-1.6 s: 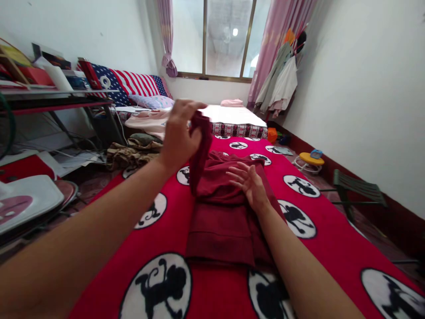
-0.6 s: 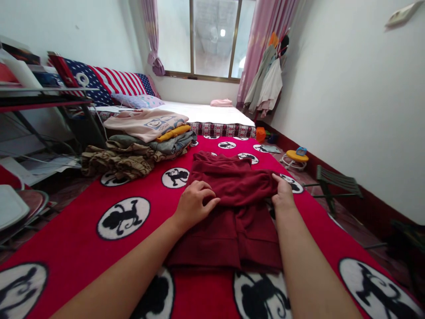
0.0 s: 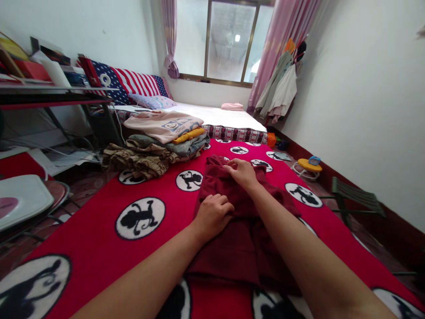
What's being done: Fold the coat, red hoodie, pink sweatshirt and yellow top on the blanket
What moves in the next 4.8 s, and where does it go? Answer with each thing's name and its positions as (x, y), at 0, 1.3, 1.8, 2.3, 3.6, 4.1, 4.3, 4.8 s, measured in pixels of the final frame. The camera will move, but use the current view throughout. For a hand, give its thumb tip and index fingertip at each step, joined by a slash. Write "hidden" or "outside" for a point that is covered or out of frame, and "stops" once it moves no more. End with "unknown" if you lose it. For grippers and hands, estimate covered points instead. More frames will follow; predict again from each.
dark red hoodie: (239, 217) (244, 213) (245, 214) (245, 213) (236, 209) stops
left hand: (233, 216)/(232, 212) (232, 215)/(236, 207) (234, 216)/(241, 203) (234, 215)/(237, 202) (202, 184)/(203, 183) (207, 182)/(205, 179) (208, 181)/(205, 180) (204, 178)/(204, 179)
right hand: (223, 166)/(226, 165) (282, 195)/(283, 188) unknown

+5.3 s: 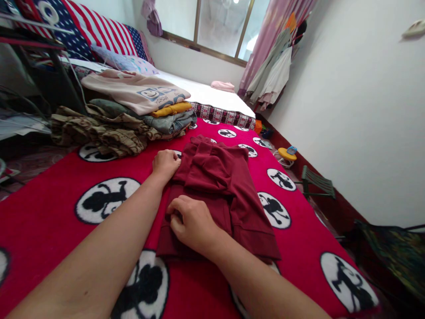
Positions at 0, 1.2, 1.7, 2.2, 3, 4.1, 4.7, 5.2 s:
dark red hoodie: (217, 191) (217, 203) (218, 204) (218, 161) (212, 166) (215, 168) (223, 168) (229, 142)
left hand: (178, 160)/(179, 161) (169, 190)/(187, 194) (164, 233)/(186, 236) (214, 134)/(211, 116) (232, 181)/(232, 167) (201, 156)/(201, 149) (186, 158)/(192, 157) (191, 155)/(194, 151)
right hand: (175, 218)/(167, 216) (275, 226)/(256, 217) (254, 228)/(241, 222) (251, 152)/(262, 138) (240, 156)/(245, 151) (226, 188)/(229, 167) (190, 182)/(188, 165) (236, 128)/(236, 126)

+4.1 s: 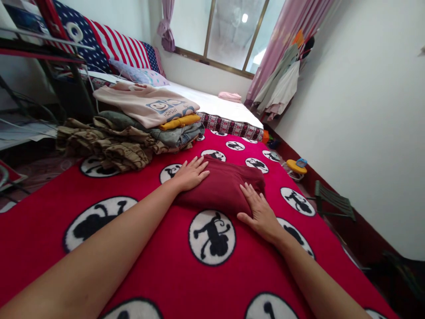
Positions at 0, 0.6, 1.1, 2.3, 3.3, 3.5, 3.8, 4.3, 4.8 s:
dark red hoodie: (222, 186) (233, 188) (240, 159) hidden (255, 153) stops
pink sweatshirt: (147, 104) (147, 104) (147, 104) (147, 104) (147, 104) (147, 104) (147, 104) (156, 103) (170, 99)
left hand: (208, 173)/(208, 164) (193, 175)/(199, 173) (198, 173)/(201, 168) (205, 178)/(208, 177) (200, 184)/(206, 185) (199, 187)/(205, 186) (166, 121)/(167, 112) (163, 115)/(149, 116) (168, 92)/(160, 91)
right hand: (236, 211)/(239, 186) (196, 203)/(194, 183) (249, 145)/(248, 144) unknown

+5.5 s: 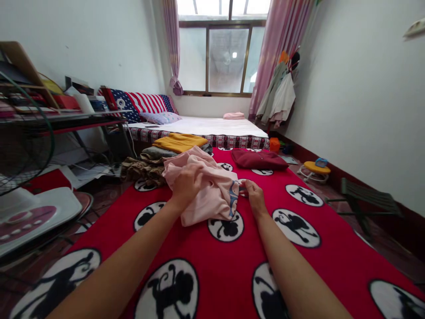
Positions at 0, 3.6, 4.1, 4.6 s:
pink sweatshirt: (205, 186) (227, 190) (304, 218) (221, 206)
left hand: (201, 175)/(204, 170) (218, 216)/(220, 195) (316, 272)/(298, 242) (186, 194)/(180, 184)

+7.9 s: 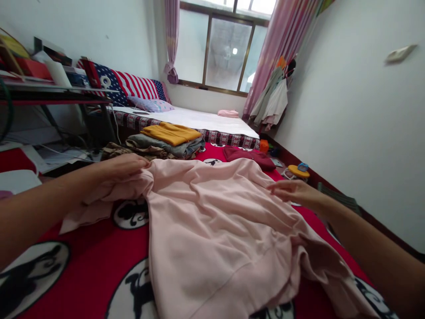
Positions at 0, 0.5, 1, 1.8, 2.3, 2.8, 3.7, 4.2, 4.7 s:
pink sweatshirt: (219, 226) (218, 231) (235, 193) (225, 187) (220, 227) (213, 223) (214, 222) (228, 215) (218, 221)
left hand: (150, 167)/(148, 168) (185, 205)/(197, 208) (189, 134)/(194, 119) (166, 186)/(167, 192) (156, 223)/(165, 224) unknown
right hand: (272, 194)/(267, 192) (246, 186)/(245, 179) (283, 149)/(296, 138) (294, 214)/(282, 213) (281, 232)/(274, 229) (268, 198)/(267, 193) (265, 197)/(265, 200) (258, 185)/(260, 178) (220, 188)/(218, 182)

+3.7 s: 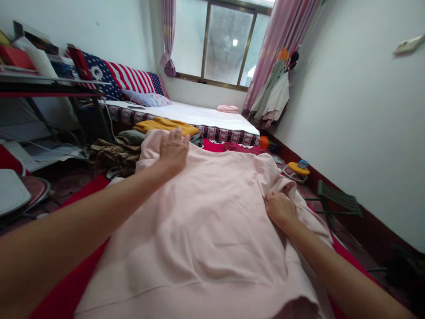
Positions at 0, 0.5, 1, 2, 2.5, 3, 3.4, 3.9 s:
pink sweatshirt: (212, 226) (228, 217) (217, 225) (217, 226) (242, 225) (240, 232) (244, 225) (239, 218)
left hand: (187, 154)/(188, 139) (225, 200)/(221, 186) (222, 202)/(218, 187) (130, 186)/(125, 177) (236, 161)/(238, 121) (176, 265)/(185, 257) outside (219, 210)/(213, 191)
right hand: (267, 198)/(267, 201) (259, 184)/(261, 177) (219, 189)/(217, 182) (187, 219)/(183, 222) (196, 215)/(188, 211) (227, 196)/(220, 194) (235, 192)/(228, 191) (229, 185)/(229, 188)

